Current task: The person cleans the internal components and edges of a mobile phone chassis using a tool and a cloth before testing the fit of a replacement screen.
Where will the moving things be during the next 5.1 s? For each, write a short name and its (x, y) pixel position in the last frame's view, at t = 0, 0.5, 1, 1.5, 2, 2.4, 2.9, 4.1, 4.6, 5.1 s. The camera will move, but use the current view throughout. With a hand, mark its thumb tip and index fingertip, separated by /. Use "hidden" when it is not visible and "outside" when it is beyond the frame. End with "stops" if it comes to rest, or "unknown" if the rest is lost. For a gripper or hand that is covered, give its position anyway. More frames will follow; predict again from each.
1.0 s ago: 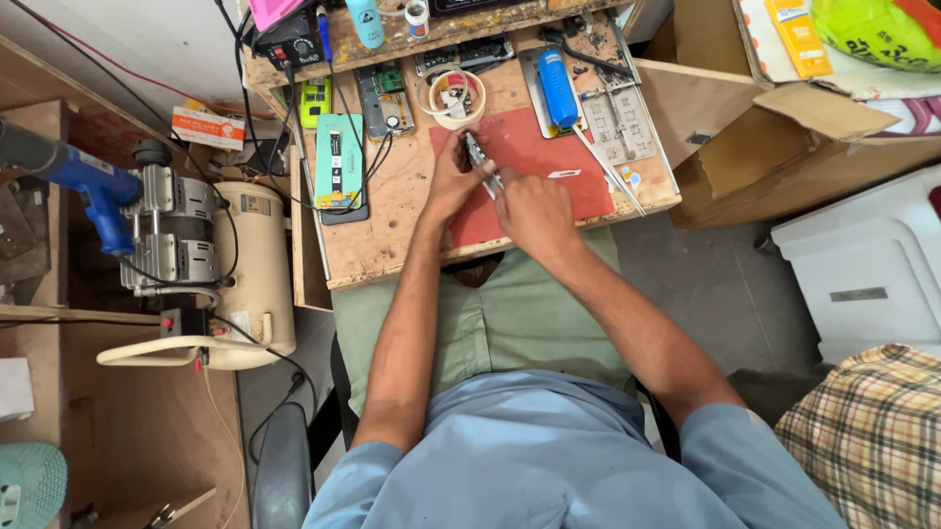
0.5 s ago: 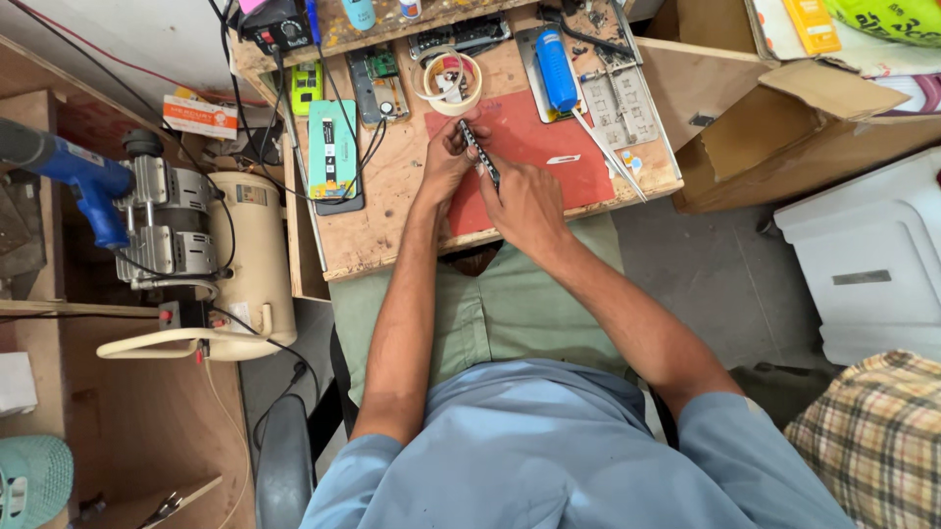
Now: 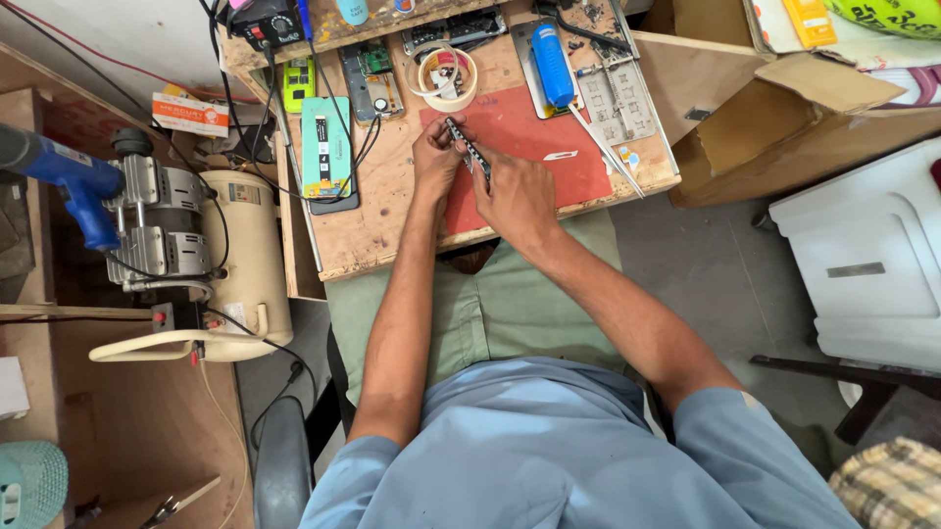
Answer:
phone chassis with silver face and black edges: (469, 148) (471, 151) (475, 155) (456, 165) (484, 159) (474, 152) (470, 150) (461, 175) (459, 177) (462, 185)
left hand: (467, 144)/(462, 118) (472, 152)/(469, 119) (481, 145)/(464, 120) (436, 134)/(421, 114) (474, 142)/(450, 104) (477, 153)/(454, 108) (476, 152)/(451, 109) (395, 140)/(464, 118) (409, 141)/(458, 119) (412, 146)/(462, 127)
right hand: (473, 165)/(475, 153) (474, 165)/(478, 161) (484, 161)/(485, 151) (471, 219)/(481, 147) (491, 177)/(495, 125) (473, 164)/(471, 134) (468, 163)/(463, 150) (429, 103)/(436, 119) (432, 96)/(443, 127) (440, 103)/(448, 127)

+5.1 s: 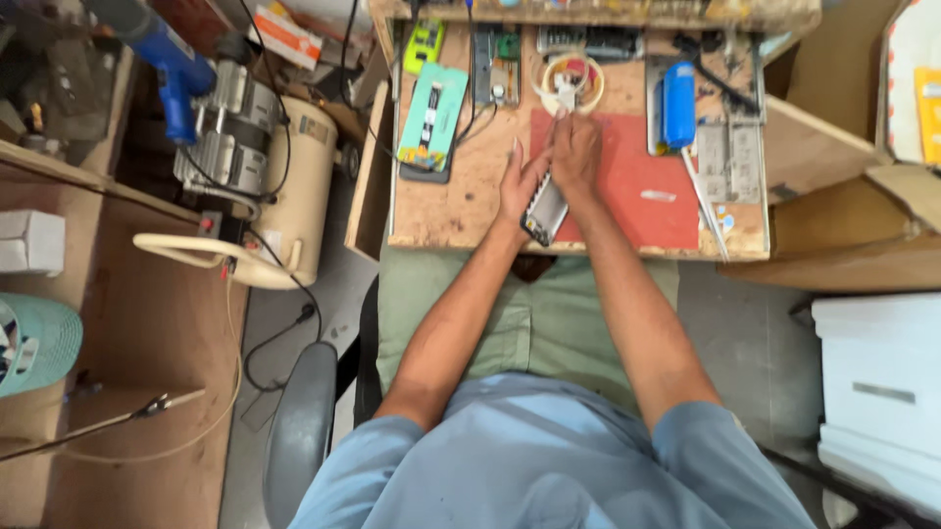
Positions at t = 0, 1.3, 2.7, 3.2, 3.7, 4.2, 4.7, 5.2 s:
phone chassis with silver face and black edges: (551, 198) (537, 200) (549, 182) (581, 178) (592, 185) (610, 188) (610, 186) (633, 186)
left hand: (516, 145)/(572, 140) (514, 152)/(546, 140) (551, 173)/(558, 142) (585, 159)/(576, 119) (572, 150)/(593, 149) (601, 178)/(582, 144) (597, 178)/(582, 142) (586, 168)/(571, 130)
right hand: (559, 110)/(555, 135) (548, 111)/(534, 120) (568, 105)/(555, 96) (573, 235)/(593, 188) (585, 231)/(603, 179) (618, 188)/(608, 198) (615, 187)/(605, 199) (663, 216)/(653, 193)

